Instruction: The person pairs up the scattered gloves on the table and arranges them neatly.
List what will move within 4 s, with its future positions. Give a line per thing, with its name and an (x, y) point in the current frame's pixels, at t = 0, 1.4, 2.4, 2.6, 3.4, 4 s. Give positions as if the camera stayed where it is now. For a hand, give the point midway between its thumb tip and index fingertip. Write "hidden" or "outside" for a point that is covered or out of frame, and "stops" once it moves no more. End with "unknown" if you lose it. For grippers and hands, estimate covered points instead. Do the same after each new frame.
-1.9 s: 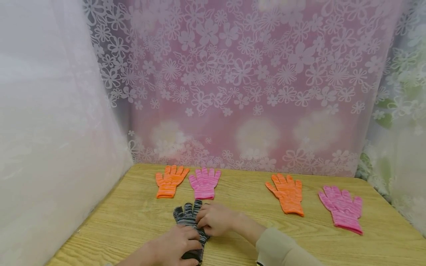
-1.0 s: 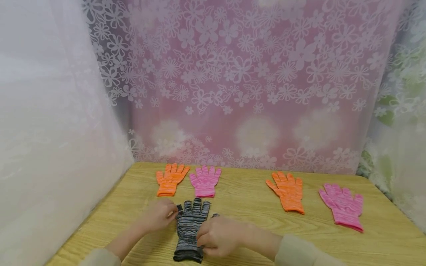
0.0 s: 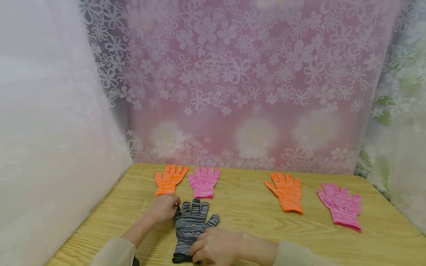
left hand: (183, 206) (184, 219) (183, 218) (185, 214) (194, 204) (193, 208)

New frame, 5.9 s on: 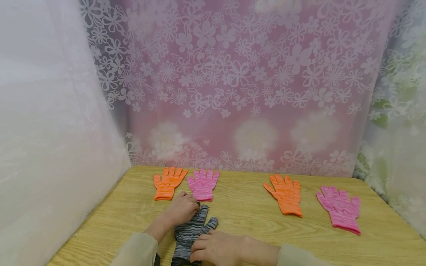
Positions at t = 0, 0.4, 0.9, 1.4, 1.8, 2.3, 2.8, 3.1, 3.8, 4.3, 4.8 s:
left hand: (203, 209) (201, 211) (200, 210) (200, 210) (200, 211) (208, 215) (206, 214) (198, 221) (198, 255) stops
right hand: (200, 265) outside outside outside outside outside outside (205, 258) (217, 235) (211, 235) (210, 237)

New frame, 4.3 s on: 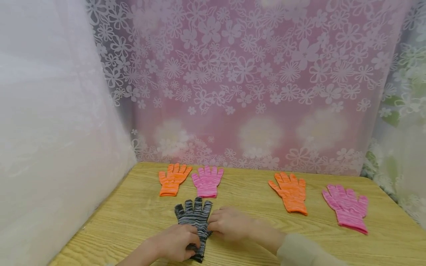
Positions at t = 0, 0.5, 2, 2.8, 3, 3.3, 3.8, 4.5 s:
right hand: (215, 231) (214, 233) (218, 240) (217, 242) (217, 243) (216, 242) (217, 241) (222, 231)

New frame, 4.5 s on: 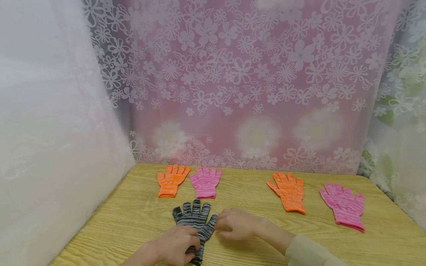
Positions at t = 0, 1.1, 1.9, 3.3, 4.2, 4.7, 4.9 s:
pink knit glove: (345, 207) (345, 207) hidden (342, 190) (289, 205) (270, 217) (268, 221)
left hand: (201, 254) (201, 253) (200, 253) (202, 252) (201, 227) (205, 198) (209, 194)
right hand: (221, 231) (300, 199) unknown

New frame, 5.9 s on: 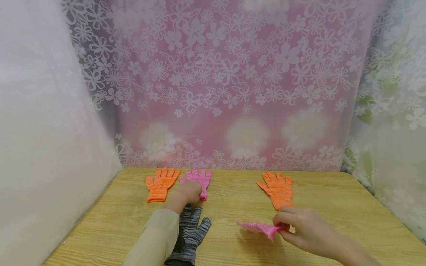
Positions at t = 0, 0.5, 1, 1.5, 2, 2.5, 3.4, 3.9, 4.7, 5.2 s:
pink knit glove: (261, 228) (253, 224) (244, 224) (239, 220) (234, 220) (235, 222) (236, 226) (236, 228) (237, 233) (247, 230)
pink knit glove: (198, 182) (198, 180) (198, 175) (199, 172) (198, 166) (204, 162) (224, 178) (222, 181) (232, 183) (235, 188)
left hand: (203, 196) (202, 193) (195, 183) (196, 174) (195, 164) (199, 160) (216, 172) (215, 174) (226, 176) (228, 179)
right hand: (279, 230) (270, 226) (259, 227) (252, 224) (246, 231) (243, 239) (239, 250) (243, 259) outside (256, 265)

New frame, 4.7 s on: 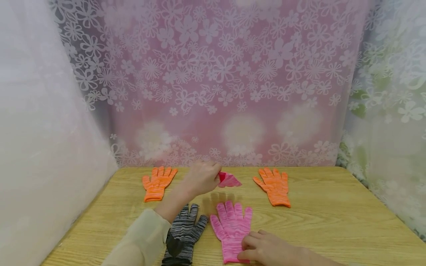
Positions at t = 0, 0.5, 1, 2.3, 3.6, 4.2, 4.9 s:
pink knit glove: (233, 230) (243, 226) (244, 227) (252, 226) hidden hidden hidden
pink knit glove: (228, 180) (231, 185) (243, 202) (241, 223) stops
left hand: (222, 174) (224, 177) (240, 191) (249, 240) (256, 261) stops
right hand: (246, 265) (252, 261) (257, 259) (263, 260) (260, 209) (257, 207) (263, 207)

